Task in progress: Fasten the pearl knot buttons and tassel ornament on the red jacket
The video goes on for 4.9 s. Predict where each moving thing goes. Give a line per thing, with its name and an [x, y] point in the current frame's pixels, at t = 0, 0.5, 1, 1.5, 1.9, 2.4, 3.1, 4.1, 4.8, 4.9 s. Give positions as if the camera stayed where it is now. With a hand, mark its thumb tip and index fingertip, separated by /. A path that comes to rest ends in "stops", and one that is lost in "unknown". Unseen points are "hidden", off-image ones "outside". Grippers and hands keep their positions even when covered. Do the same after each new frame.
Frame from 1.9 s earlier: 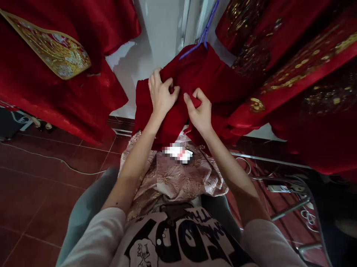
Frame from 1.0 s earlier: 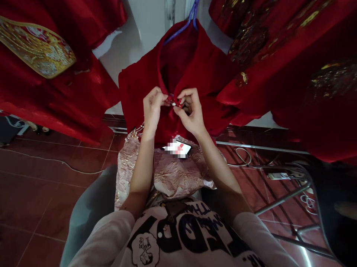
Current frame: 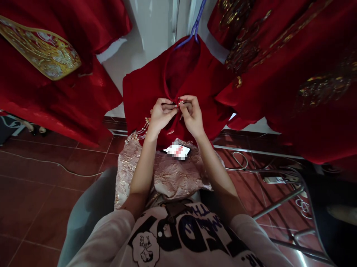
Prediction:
left hand: [175, 109]/[170, 103] [172, 111]/[174, 107] [171, 112]/[177, 112] [175, 112]/[177, 113] [175, 111]/[176, 113] [178, 110]/[179, 112] [184, 113]/[185, 102] [171, 137]/[181, 114] [168, 124]/[174, 116] [160, 122]/[161, 115]
right hand: [181, 104]/[179, 99] [181, 104]/[181, 100] [180, 106]/[179, 102] [178, 108]/[178, 101] [177, 108]/[177, 100] [179, 106]/[184, 95] [205, 118]/[200, 122] [174, 136]/[180, 129] [181, 130]/[180, 125] [184, 130]/[183, 124]

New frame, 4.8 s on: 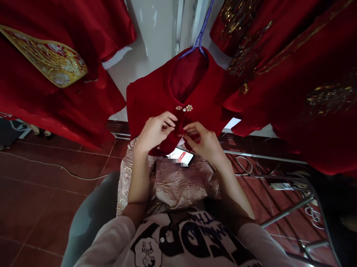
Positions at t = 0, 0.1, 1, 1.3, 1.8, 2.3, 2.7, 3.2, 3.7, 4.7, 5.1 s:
left hand: [171, 130]/[177, 122] [163, 128]/[164, 121] [156, 119]/[151, 120] [154, 119]/[156, 118] [155, 121]/[157, 117] [153, 122]/[158, 118] [154, 122]/[158, 120] [158, 124]/[157, 123] [157, 124]/[154, 121] [166, 154]/[164, 147] [165, 155]/[166, 147]
right hand: [185, 136]/[183, 131] [187, 136]/[186, 130] [171, 139]/[174, 131] [158, 125]/[161, 120] [161, 122]/[160, 121] [157, 121]/[159, 121] [159, 120]/[159, 120] [173, 133]/[169, 133] [183, 142]/[179, 141] [174, 155]/[179, 153] [170, 153]/[170, 149]

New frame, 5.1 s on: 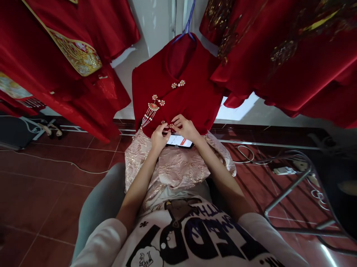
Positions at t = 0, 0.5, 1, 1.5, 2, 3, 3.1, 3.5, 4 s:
left hand: [167, 131]/[168, 124] [164, 130]/[164, 123] [164, 129]/[164, 124] [162, 127]/[163, 123] [163, 125]/[165, 122] [162, 124]/[164, 121] [163, 124]/[164, 122] stops
right hand: [172, 127]/[172, 123] [170, 131]/[167, 126] [168, 132]/[165, 126] [167, 130]/[165, 125] [166, 128]/[165, 124] [166, 130]/[165, 123] [166, 130]/[165, 123] [167, 127]/[166, 120] [170, 123]/[169, 118]

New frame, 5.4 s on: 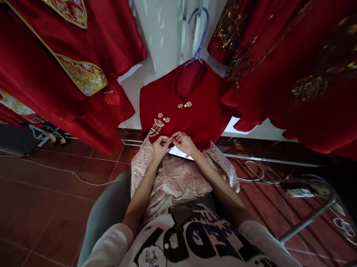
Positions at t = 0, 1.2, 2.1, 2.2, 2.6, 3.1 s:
left hand: [172, 138]/[169, 140] [168, 120]/[168, 118] [187, 106]/[185, 102] [187, 106]/[184, 103] [187, 104]/[182, 103] [185, 106]/[189, 106]
right hand: [172, 142]/[172, 138] [183, 145]/[185, 140] [188, 145]/[189, 142] [190, 147]/[189, 143] [191, 150]/[191, 146] [187, 127]/[190, 122]

